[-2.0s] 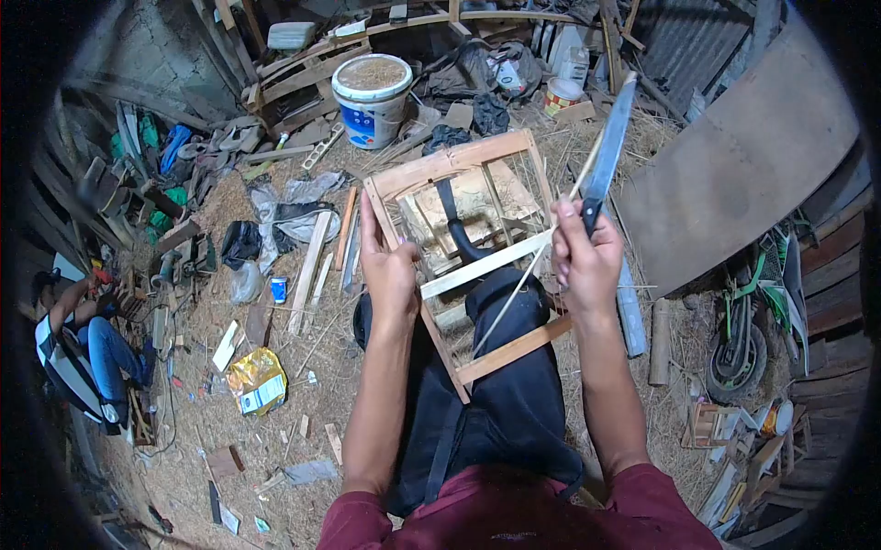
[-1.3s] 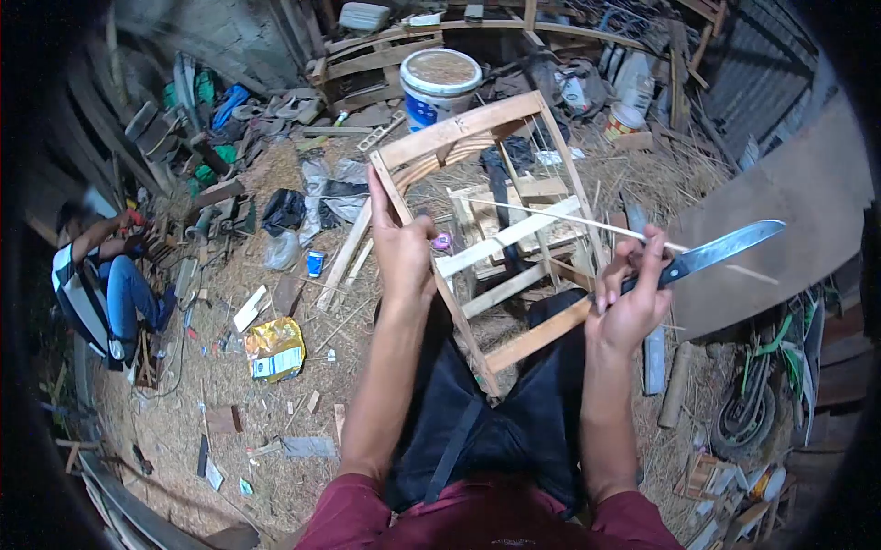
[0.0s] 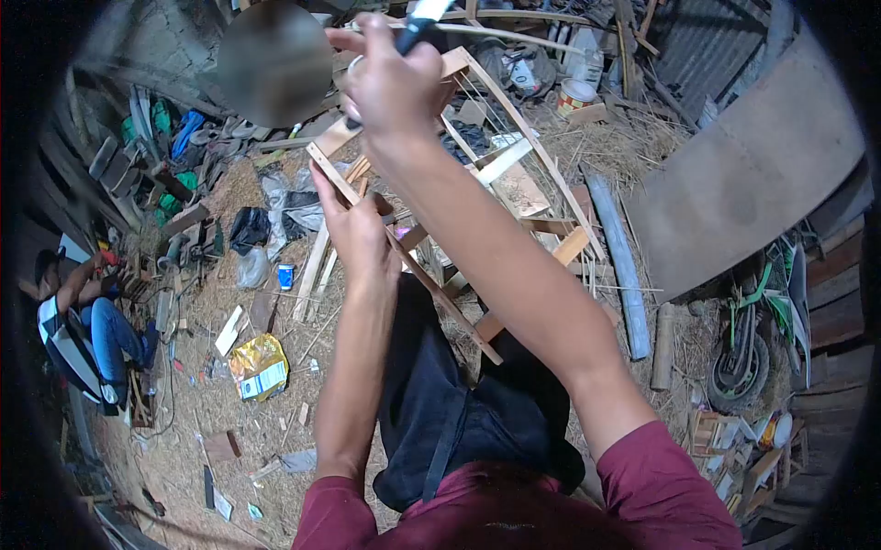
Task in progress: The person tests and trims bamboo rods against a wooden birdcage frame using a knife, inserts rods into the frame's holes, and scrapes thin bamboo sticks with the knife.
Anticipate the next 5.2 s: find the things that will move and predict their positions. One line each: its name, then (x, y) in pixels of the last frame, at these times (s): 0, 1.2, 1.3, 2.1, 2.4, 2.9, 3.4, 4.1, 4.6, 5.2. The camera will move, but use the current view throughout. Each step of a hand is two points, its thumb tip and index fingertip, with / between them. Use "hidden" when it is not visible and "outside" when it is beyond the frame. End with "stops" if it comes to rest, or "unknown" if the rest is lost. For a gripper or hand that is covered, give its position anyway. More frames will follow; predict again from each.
wooden birdcage frame: (475, 186) (495, 172) (482, 153) (431, 193) (440, 195) (448, 195) (345, 204) (310, 248) (344, 255) (340, 256)
black-handled knife: (420, 21) hidden hidden (569, 199) (556, 202) (548, 198) (519, 156) (420, 165) (414, 165) (428, 197)
thin bamboo stick: (461, 29) hidden hidden (480, 187) (475, 198) (499, 207) (455, 169) (407, 195) (424, 183) (438, 238)
left hand: (385, 195)/(325, 154) (352, 155)/(342, 130) (344, 159)/(341, 136) (369, 189)/(312, 150) (369, 200)/(307, 159) (369, 207)/(317, 164) (289, 233)/(262, 219) (272, 266)/(263, 289) (316, 214)/(315, 208) (424, 186)/(432, 180)
right hand: (382, 17)/(357, 33) outside/(252, 14) outside/(253, 22) (528, 193)/(502, 190) (513, 202)/(490, 201) (509, 199)/(488, 200) (485, 162)/(467, 166) (405, 185)/(410, 202) (408, 196)/(416, 208) (432, 237)/(441, 254)

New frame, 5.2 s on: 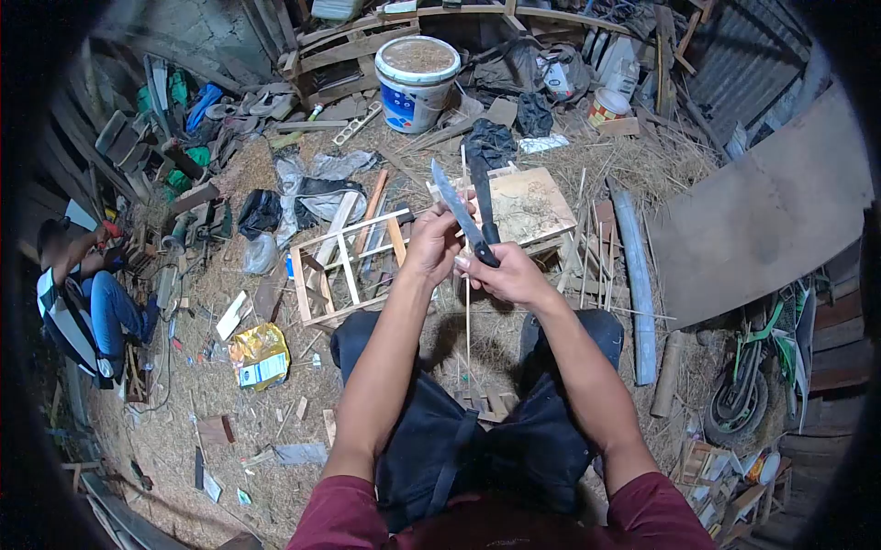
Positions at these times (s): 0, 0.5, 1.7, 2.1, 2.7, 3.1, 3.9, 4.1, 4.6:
black-handled knife: (461, 216) (535, 190) (541, 189) (522, 218) (545, 203) (559, 194) (559, 220) (540, 237) (524, 233)
thin bamboo stick: (467, 261) (460, 267) (459, 280) (459, 281) (442, 284) (440, 285) (451, 288) stops
machete with curved black handle: (483, 197) (483, 197) (483, 197) (483, 197) (483, 197) (483, 197) (483, 197) (483, 197) (498, 211)
left hand: (456, 202)/(465, 194) (463, 205)/(475, 202) (469, 211)/(470, 193) (472, 211)/(473, 195) (458, 216)/(464, 198) (462, 222)/(466, 198) (467, 221)/(470, 205) (471, 230)/(473, 218) (468, 235)/(467, 229)
right hand: (461, 262)/(469, 280) (550, 214)/(529, 235) (537, 213)/(535, 227) (524, 224)/(518, 232) (555, 207)/(552, 205) (558, 202)/(554, 210) (570, 210)/(552, 230) (554, 246)/(551, 264) (508, 255)/(528, 253)

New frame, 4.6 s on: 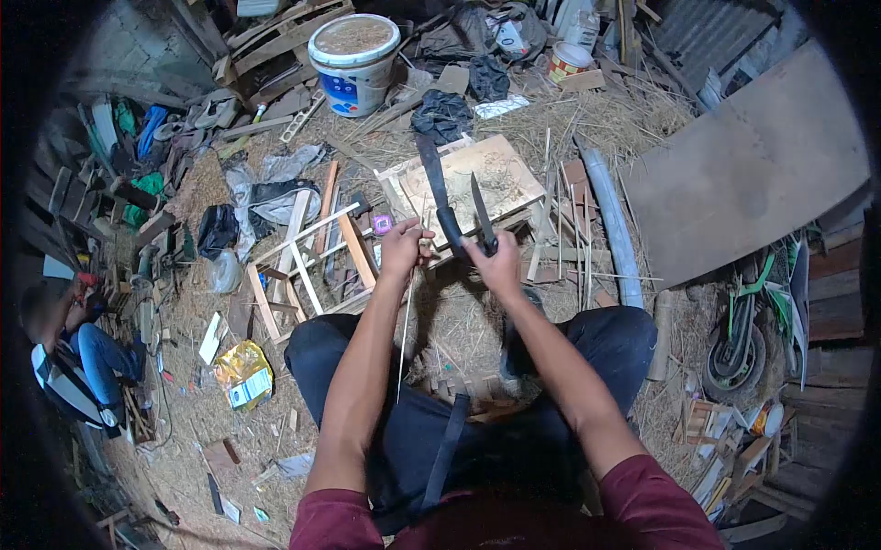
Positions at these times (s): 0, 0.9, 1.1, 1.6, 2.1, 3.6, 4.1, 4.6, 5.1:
black-handled knife: (482, 216) (470, 216) (468, 222) (451, 236) (439, 223) (360, 256) (354, 222) (350, 215) (348, 214)
thin bamboo stick: (409, 289) (409, 265) (409, 264) (396, 270) (328, 282) (315, 300) (311, 273) (300, 265) (298, 260)
machete with curved black handle: (442, 201) (475, 188) stops
left hand: (418, 227)/(418, 219) (428, 240)/(433, 247) (430, 241)/(433, 246) (429, 250)/(428, 254) (350, 277)/(353, 266) (350, 287)/(349, 278) (287, 259)/(287, 252) (260, 298)/(259, 296) (252, 284)/(255, 283)
right hand: (466, 243)/(489, 236) (477, 242)/(483, 241) (475, 246)/(481, 246) (459, 256)/(467, 255) (429, 253)/(439, 246) (367, 277)/(373, 272) (354, 241)/(366, 235) (347, 234)/(361, 228) (343, 228)/(360, 225)

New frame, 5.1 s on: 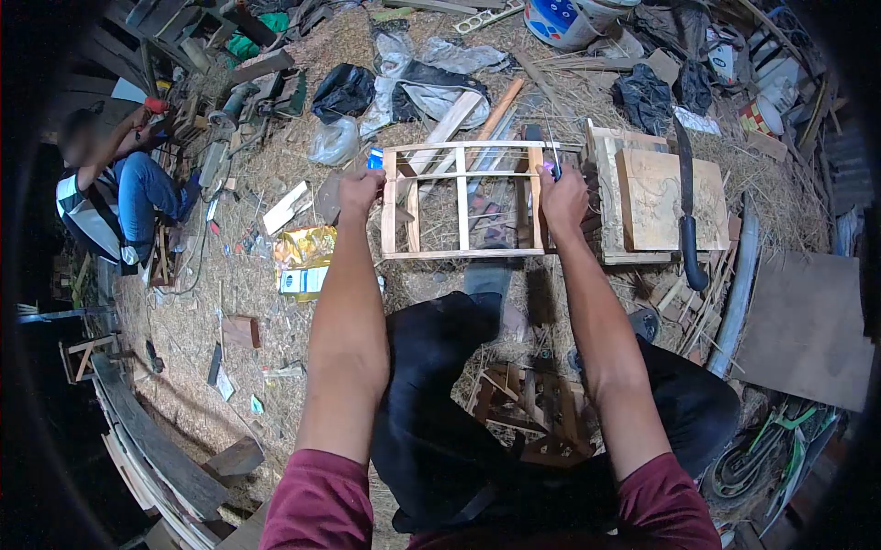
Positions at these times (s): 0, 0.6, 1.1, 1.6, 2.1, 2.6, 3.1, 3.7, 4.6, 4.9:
black-handled knife: (555, 155) (541, 145) (548, 141) (548, 135) (541, 138) (541, 145) stops
left hand: (380, 174)/(384, 175) (396, 167)/(384, 173) stops
right hand: (542, 168)/(561, 174) (535, 167)/(554, 166) (546, 164)/(556, 158) stops

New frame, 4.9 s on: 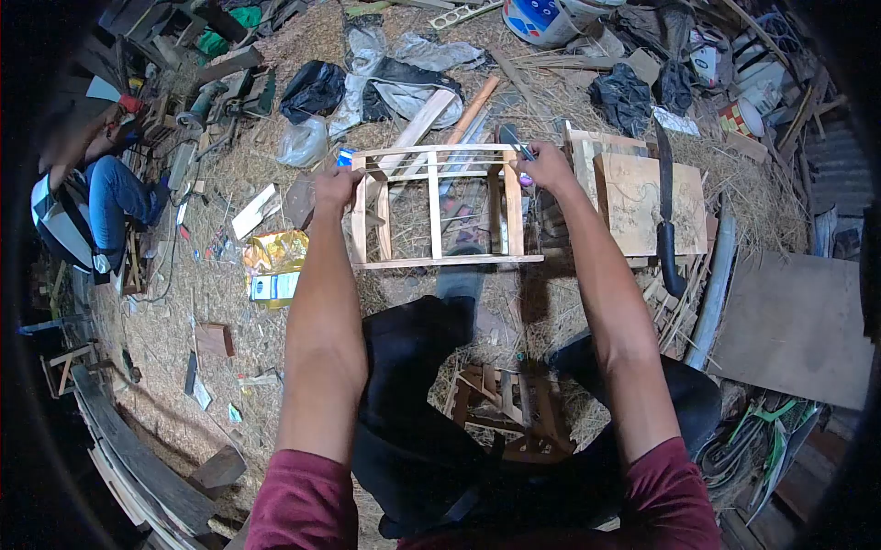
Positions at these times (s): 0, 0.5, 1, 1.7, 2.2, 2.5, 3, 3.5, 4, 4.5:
black-handled knife: (522, 147) (517, 146) (518, 132) (632, 157) (689, 246) (637, 264) (618, 246) (618, 243) (616, 238) (617, 233)
thin bamboo stick: (436, 164) (436, 164) (432, 158) (541, 189) (570, 231) (551, 253) (545, 249) (549, 247) (540, 245) (537, 248)
left hand: (361, 169)/(357, 174) (361, 169)/(358, 174) (358, 167)/(343, 164) (636, 201)/(632, 185) (637, 245)/(626, 237) (618, 260)/(605, 254) (609, 252)/(599, 251) (615, 251)/(601, 255) (606, 253)/(601, 252) (605, 252)/(598, 249)
right hand: (514, 165)/(525, 161) (513, 162)/(524, 158) (518, 153)/(525, 161) (647, 199)/(649, 181) (676, 281)/(676, 277) (632, 298)/(634, 295) (613, 293)/(621, 281) (615, 285)/(620, 276) (612, 277)/(618, 270) (616, 277)/(620, 269)

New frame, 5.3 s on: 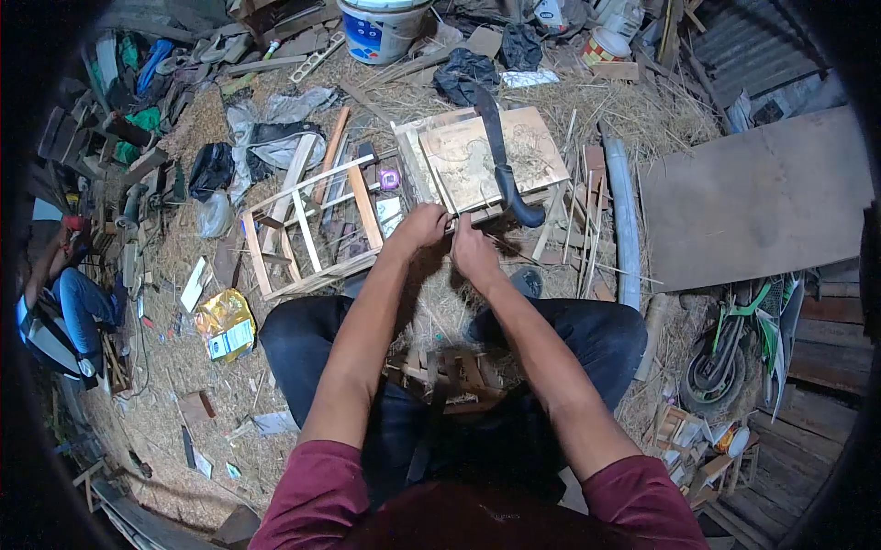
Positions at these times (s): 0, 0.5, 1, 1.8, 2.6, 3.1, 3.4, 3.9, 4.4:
black-handled knife: (449, 197) (445, 191) (448, 193) (447, 190) (449, 196) (446, 189) (446, 190) (455, 147) (444, 114)
thin bamboo stick: (385, 238) (380, 232) (381, 232) (382, 236) (388, 240) (386, 238) (385, 238) (366, 203) (340, 193)
left hand: (446, 216)/(442, 220) (445, 213)/(442, 218) (439, 215)/(440, 220) (442, 211)/(440, 211) (446, 216)/(446, 215) (442, 213)/(442, 220) (446, 211)/(443, 219) (421, 185)/(414, 190) (419, 153)/(410, 158)
right hand: (458, 230)/(466, 226) (457, 225)/(462, 220) (461, 228)/(465, 224) (461, 227)/(464, 218) (466, 232)/(470, 225) (457, 225)/(462, 219) (458, 227)/(464, 218) (466, 178)/(477, 163) (445, 143)/(468, 142)

